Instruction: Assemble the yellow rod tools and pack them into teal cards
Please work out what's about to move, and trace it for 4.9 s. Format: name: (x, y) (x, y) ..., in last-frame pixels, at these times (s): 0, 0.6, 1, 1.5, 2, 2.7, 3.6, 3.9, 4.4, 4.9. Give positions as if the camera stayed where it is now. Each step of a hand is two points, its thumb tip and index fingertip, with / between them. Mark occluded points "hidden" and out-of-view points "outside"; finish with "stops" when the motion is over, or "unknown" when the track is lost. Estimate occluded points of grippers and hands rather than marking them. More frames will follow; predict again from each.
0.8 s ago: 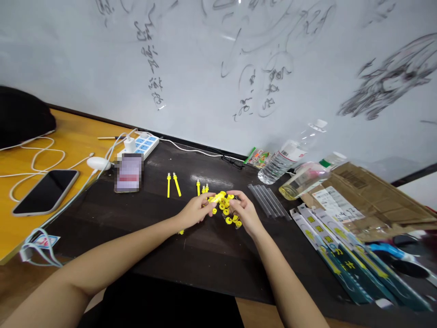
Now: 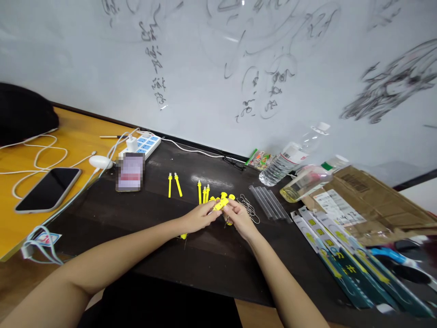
yellow rod tool with clear barrel: (205, 218) (202, 212) (202, 211) (200, 214) (201, 219) (197, 219) (200, 222) stops
left hand: (222, 212)/(221, 214) (220, 211)/(217, 206) (218, 208)/(217, 203) (217, 206)/(217, 206) (216, 210)/(216, 213) (216, 207)/(211, 212) (218, 202)/(216, 211) stops
right hand: (224, 207)/(218, 205) (228, 204)/(230, 203) (217, 212)/(217, 209) (223, 207)/(223, 211) (222, 208)/(222, 211) (218, 210)/(218, 213) (218, 211)/(221, 213) (219, 211)/(221, 215) stops

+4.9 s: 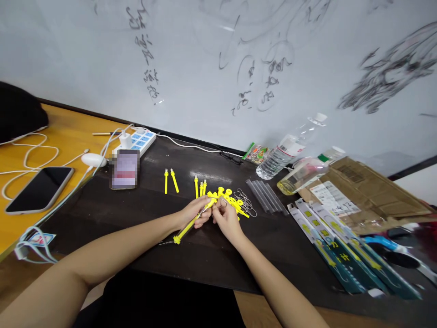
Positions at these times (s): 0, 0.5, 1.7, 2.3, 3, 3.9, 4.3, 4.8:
left hand: (213, 198)/(212, 207) (211, 199)/(203, 215) (213, 200)/(216, 210) (217, 204)/(214, 205) (219, 208)/(213, 208) (216, 202)/(216, 211) (212, 196)/(210, 201) (212, 195)/(215, 198)
right hand: (213, 206)/(217, 212) (217, 201)/(216, 210) (223, 197)/(222, 206) (225, 196)/(226, 202) (222, 208)/(217, 204) (223, 198)/(219, 198) (211, 210)/(216, 216) (216, 200)/(216, 200)

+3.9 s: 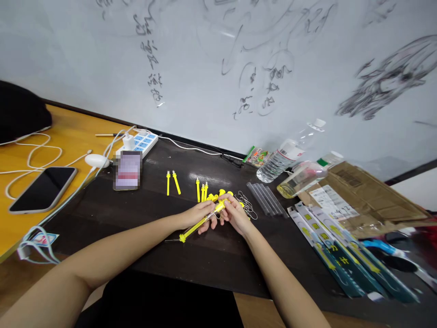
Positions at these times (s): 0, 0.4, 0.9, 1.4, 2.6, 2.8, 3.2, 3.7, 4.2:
yellow rod tool with clear barrel: (203, 221) (201, 216) (203, 219) (234, 203) (233, 204) (233, 202) (233, 204) (242, 206) (240, 207)
left hand: (219, 204)/(218, 213) (214, 198)/(212, 203) (214, 198)/(217, 200) (223, 212)/(228, 219) (224, 224)/(225, 223) (225, 225)/(227, 221) (225, 224)/(227, 211) (231, 236)/(230, 208) (231, 237)/(230, 208)
right hand: (225, 200)/(221, 200) (213, 212)/(218, 218) (218, 202)/(218, 202) (249, 189)/(244, 191) (241, 191)/(238, 192) (240, 191)/(235, 191) (250, 187)/(236, 188) (262, 184)/(250, 184) (260, 185)/(248, 184)

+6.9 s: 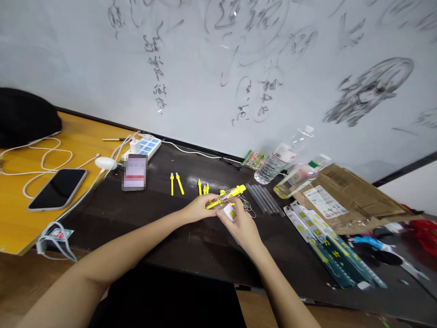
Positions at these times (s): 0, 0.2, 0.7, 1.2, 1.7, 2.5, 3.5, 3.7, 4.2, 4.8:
yellow rod tool with clear barrel: (226, 198) (227, 202) (209, 196) (204, 209) (213, 181) hidden hidden hidden hidden hidden
long teal and white box: (236, 225) (239, 228) (243, 229) (231, 236) (242, 235) (241, 228) (245, 233) (247, 234) (260, 232) (237, 220)
left hand: (223, 214)/(223, 205) (222, 211)/(222, 211) (197, 198)/(205, 194) (202, 216)/(214, 211) (211, 179)/(218, 171) (232, 182)/(244, 177) (251, 192)/(257, 195) (242, 190)/(247, 193) (246, 178)/(252, 180) (236, 182)/(235, 175)
right hand: (220, 214)/(225, 204) (222, 213)/(227, 208) (222, 214)/(225, 201) (208, 224)/(210, 208) (215, 200)/(215, 189) (222, 189)/(231, 178) unknown

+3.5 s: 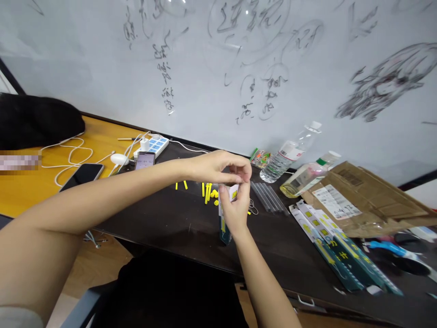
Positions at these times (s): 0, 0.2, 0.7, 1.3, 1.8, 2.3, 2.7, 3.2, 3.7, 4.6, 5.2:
long teal and white box: (227, 214) (228, 214) (230, 206) (219, 202) (220, 201) (220, 200) (220, 198) (219, 197) (211, 197) (199, 199) (201, 203)
left hand: (240, 182)/(246, 185) (233, 181)/(238, 184) (237, 169)/(243, 172) (228, 173)/(229, 168) (225, 170)/(232, 165) (222, 175)/(232, 171) (228, 168)/(227, 157) (220, 166)/(233, 166) (210, 167)/(216, 163) (201, 172)/(201, 166) (202, 175)/(201, 170)

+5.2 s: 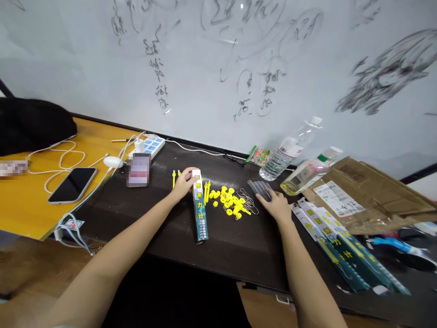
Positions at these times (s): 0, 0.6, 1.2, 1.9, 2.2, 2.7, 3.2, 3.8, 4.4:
long teal and white box: (199, 206) (219, 209) (279, 244) (286, 203) (282, 200) stops
bunch of clear plastic tubes: (263, 191) (253, 194) stops
short yellow plastic rod: hidden hidden (205, 193) (205, 193) (205, 193) (205, 193) (205, 193) (205, 193) (183, 184)
left hand: (200, 176)/(198, 170) (216, 178)/(213, 173) (271, 206)/(270, 196) (235, 224)/(244, 214) (235, 222)/(243, 214) (232, 218)/(241, 215) (188, 181)/(194, 181) (206, 201)/(208, 202) (208, 200)/(210, 202)
right hand: (258, 194)/(267, 188) (261, 192)/(264, 188) (266, 215)/(268, 194) (274, 186)/(277, 180) (272, 184)/(283, 181) (287, 214)/(285, 209) (232, 190)/(229, 187) (246, 192)/(242, 189) (241, 193)/(236, 192)

